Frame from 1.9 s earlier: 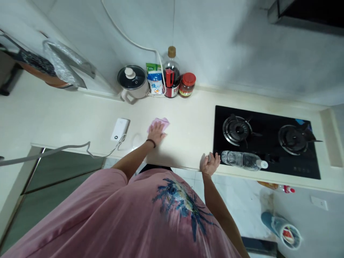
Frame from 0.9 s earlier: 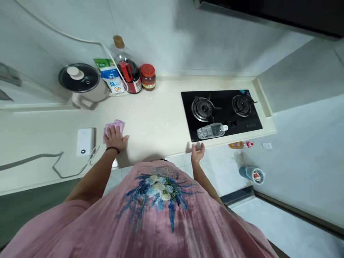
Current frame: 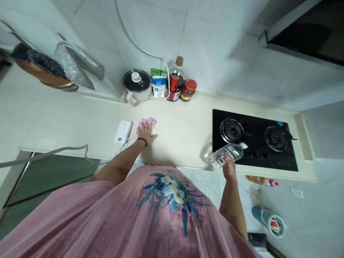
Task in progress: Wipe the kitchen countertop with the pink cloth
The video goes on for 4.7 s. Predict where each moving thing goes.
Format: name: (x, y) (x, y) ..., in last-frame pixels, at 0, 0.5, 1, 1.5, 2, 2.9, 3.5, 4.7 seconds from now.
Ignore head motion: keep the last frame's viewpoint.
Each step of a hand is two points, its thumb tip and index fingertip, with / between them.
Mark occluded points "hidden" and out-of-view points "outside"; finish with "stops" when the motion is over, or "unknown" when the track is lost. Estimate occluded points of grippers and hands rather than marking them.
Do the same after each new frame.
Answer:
pink cloth: (147, 124) (147, 124) (147, 124) (189, 145) (186, 143) (202, 142) (182, 141) (195, 116)
clear plastic water bottle: (226, 155) (198, 163) (236, 157) stops
right hand: (224, 156)/(225, 153) (198, 162)/(197, 162) (226, 159)/(240, 157) (225, 164)/(228, 166) (181, 146)/(186, 140) (196, 143)/(201, 136) (176, 148)/(178, 139) (188, 116)/(191, 111)

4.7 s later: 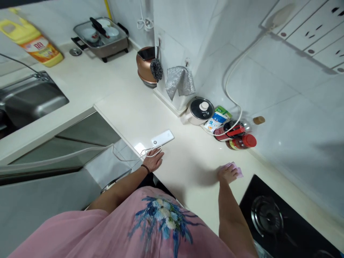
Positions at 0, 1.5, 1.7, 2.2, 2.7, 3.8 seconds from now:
pink cloth: (233, 170) (184, 151) (182, 154) (230, 204) (182, 171) (183, 171)
right hand: (227, 165)/(230, 161) (175, 159)/(180, 150) (174, 163)/(178, 153) (219, 198)/(228, 197) (176, 182)/(177, 172) (178, 181)/(176, 171)

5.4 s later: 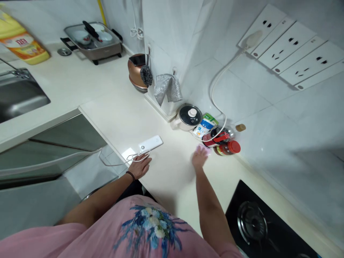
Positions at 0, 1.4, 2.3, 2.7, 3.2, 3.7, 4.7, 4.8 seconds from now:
pink cloth: (204, 150) (193, 148) (219, 191) (164, 158) (220, 215) (164, 178) (192, 206) (206, 211)
right hand: (193, 150)/(195, 143) (186, 152)/(188, 146) (210, 190)/(216, 185) (156, 168)/(157, 159) (211, 215)/(219, 209) (156, 192)/(157, 181) (184, 217)/(185, 205) (198, 218)/(201, 208)

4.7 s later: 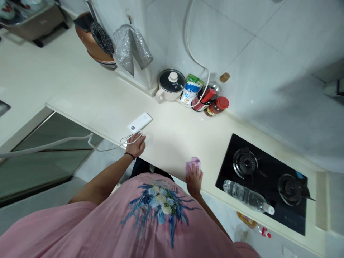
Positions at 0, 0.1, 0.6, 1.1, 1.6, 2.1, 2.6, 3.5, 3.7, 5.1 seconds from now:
pink cloth: (193, 165) (206, 166) (205, 135) (207, 145) (202, 121) (184, 134) (207, 135) (195, 120) (176, 115) (157, 149)
right hand: (188, 175)/(187, 166) (199, 173)/(201, 164) (198, 139)/(201, 132) (201, 151)/(203, 145) (195, 123)/(198, 118) (179, 142)/(180, 135) (199, 136)/(204, 132) (187, 124)/(191, 119) (170, 121)/(172, 115) (158, 159)/(152, 153)

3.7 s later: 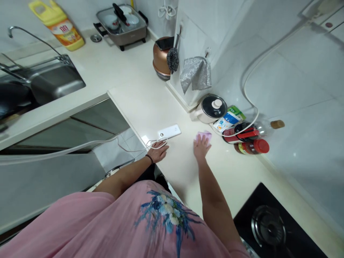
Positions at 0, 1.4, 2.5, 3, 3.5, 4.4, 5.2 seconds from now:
pink cloth: (204, 138) (174, 162) hidden (165, 160) (188, 188) (227, 160) (226, 187)
right hand: (196, 141)/(199, 135) (171, 173)/(168, 164) unknown

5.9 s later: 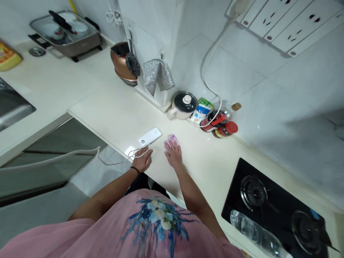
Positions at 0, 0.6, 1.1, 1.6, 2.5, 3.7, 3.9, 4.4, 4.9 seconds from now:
pink cloth: (171, 142) (214, 144) (175, 128) (223, 145) (230, 162) (209, 202) (220, 211) (192, 178) (211, 182)
right hand: (167, 152)/(168, 143) (189, 142)/(193, 139) (170, 137)/(170, 130) (217, 148)/(219, 143) (224, 163)/(227, 159) (196, 201)/(203, 195) (198, 202)/(208, 200) (186, 186)/(185, 179) (226, 199)/(226, 195)

